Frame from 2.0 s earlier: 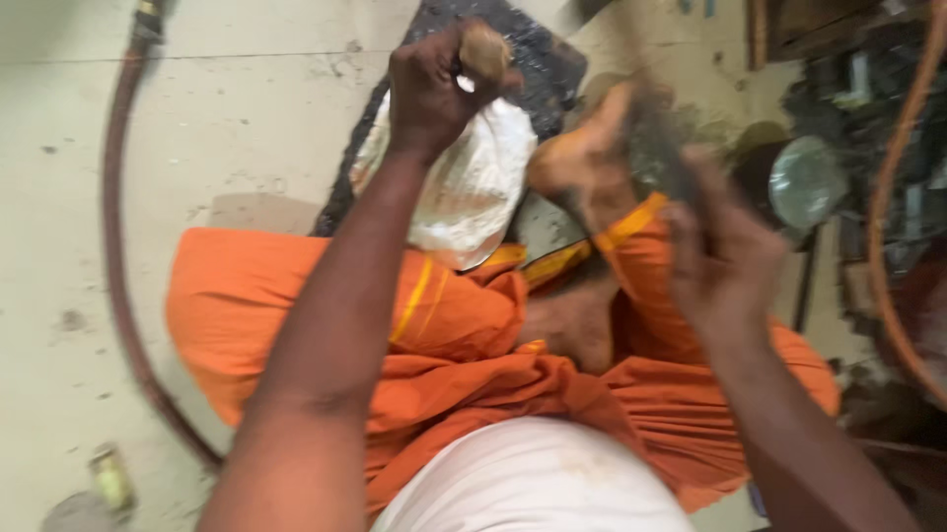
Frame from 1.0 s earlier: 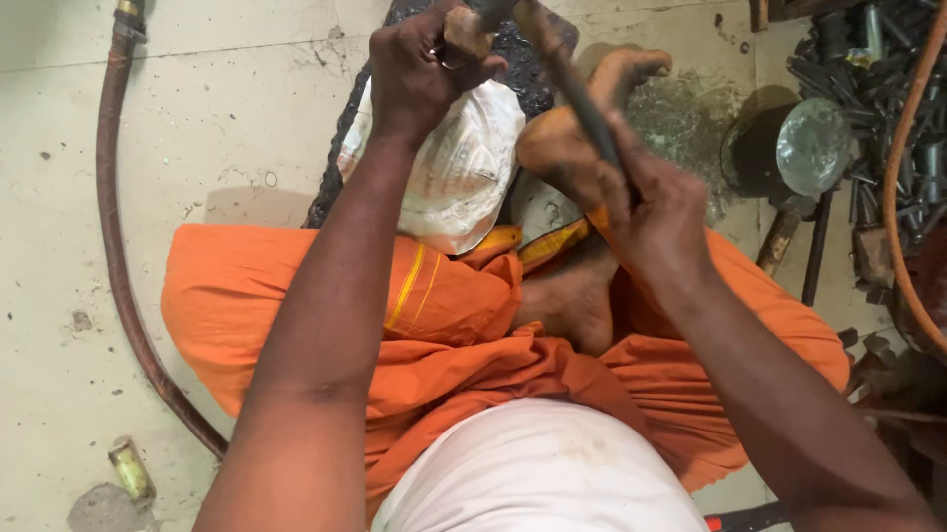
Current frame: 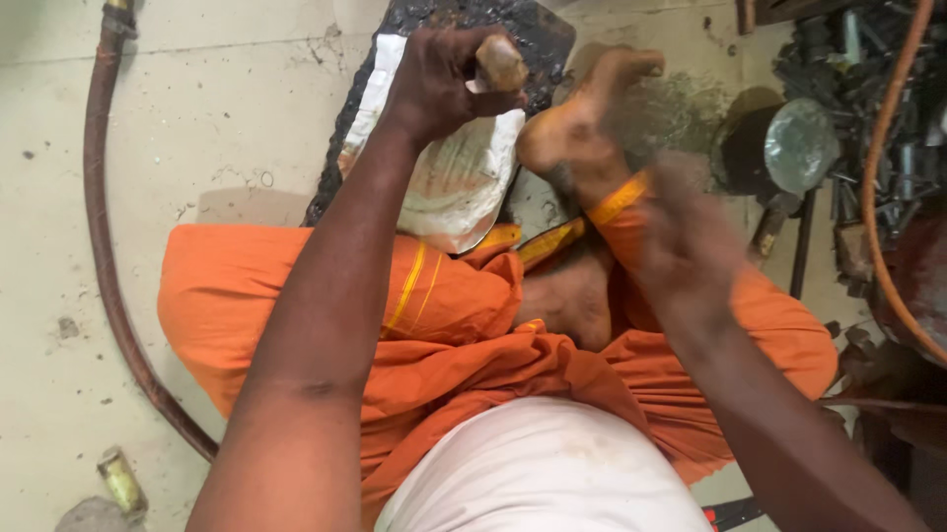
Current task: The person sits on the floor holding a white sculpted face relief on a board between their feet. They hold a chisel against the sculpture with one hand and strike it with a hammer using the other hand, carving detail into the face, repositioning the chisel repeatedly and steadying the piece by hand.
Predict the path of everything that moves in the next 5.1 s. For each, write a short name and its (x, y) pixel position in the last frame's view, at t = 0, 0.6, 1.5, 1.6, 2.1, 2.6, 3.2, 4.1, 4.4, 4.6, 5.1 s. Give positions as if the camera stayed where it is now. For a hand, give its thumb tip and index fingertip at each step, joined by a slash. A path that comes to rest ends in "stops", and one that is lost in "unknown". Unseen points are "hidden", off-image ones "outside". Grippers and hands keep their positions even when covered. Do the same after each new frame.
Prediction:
wooden-handled hammer: (639, 140) (863, 103) (893, 247) (681, 183) (670, 149) (893, 240) (613, 146) (761, 139) (678, 127) (878, 123) (705, 130)
wooden chisel block: (499, 65) (505, 69) (508, 81) (513, 86) (504, 83) (505, 92) (505, 90) (483, 53) (496, 69) outside outside
left hand: (522, 100)/(507, 57) (537, 107)/(519, 44) (529, 110)/(506, 79) (524, 121)/(519, 73) (522, 122)/(523, 74) (522, 130)/(531, 86) (520, 125)/(522, 69) (515, 73)/(493, 27) (507, 68)/(489, 55) outside (436, 8)/outside
right hand: (655, 198)/(671, 149) (758, 208)/(810, 145) (676, 228)/(710, 163) (637, 224)/(660, 159) (713, 232)/(705, 190) (763, 246)/(740, 247) (644, 233)/(672, 177) (683, 197)/(702, 155) (660, 209)/(689, 157) (763, 249)/(861, 199) (691, 229)/(726, 169)

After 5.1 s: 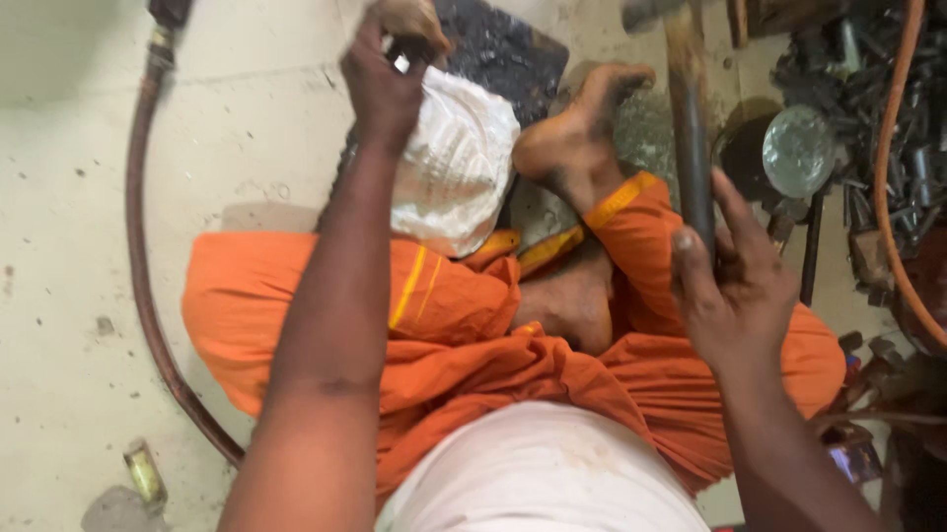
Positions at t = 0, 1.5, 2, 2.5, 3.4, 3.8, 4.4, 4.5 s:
wooden-handled hammer: (692, 140) (685, 65) (792, 139) (571, 95) (732, 103) (707, 159) (880, 112) (748, 170)
wooden chisel block: (416, 30) (430, 39) (458, 52) (465, 55) (458, 47) (480, 56) (502, 83) (509, 88)
left hand: (443, 37)/(408, 7) (449, 55)/(429, 26) (478, 80)/(462, 31) (471, 72)/(469, 30) (453, 38)/(456, 25) (479, 66)/(488, 15) (521, 114)/(511, 55) (516, 121)/(512, 61)
right hand: (684, 236)/(715, 177) (670, 138)/(700, 81) (731, 167)/(700, 164) (615, 183)/(623, 127) (681, 212)/(729, 160) (685, 265)/(725, 208) (744, 212)/(785, 149) (695, 194)/(679, 154)

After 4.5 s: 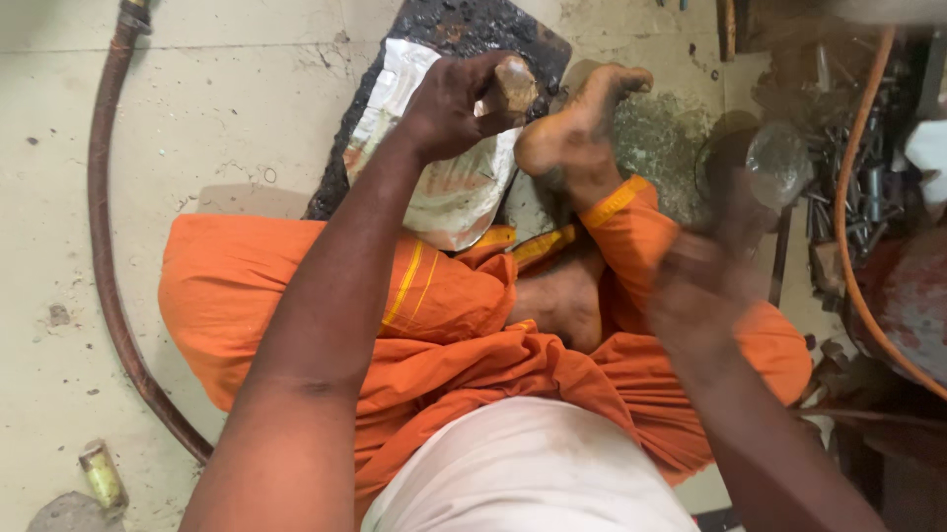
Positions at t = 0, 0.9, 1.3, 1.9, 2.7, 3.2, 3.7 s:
wooden-handled hammer: (740, 185) (754, 160) (801, 181) (730, 234) (616, 218) (533, 109) (497, 92)
wooden chisel block: (513, 87) (519, 113) (522, 119) outside (286, 94) stops
left hand: (512, 120)/(512, 59) (511, 150)/(520, 102) (511, 153)/(519, 96) outside (467, 144)/(424, 58) (462, 169)/(421, 106) (457, 166)/(377, 53)
right hand: (690, 204)/(674, 164) (689, 251)/(713, 210) (678, 265)/(686, 259) (698, 314)/(728, 273) (615, 266)/(645, 222) (546, 172)/(548, 128) (520, 149)/(516, 103)

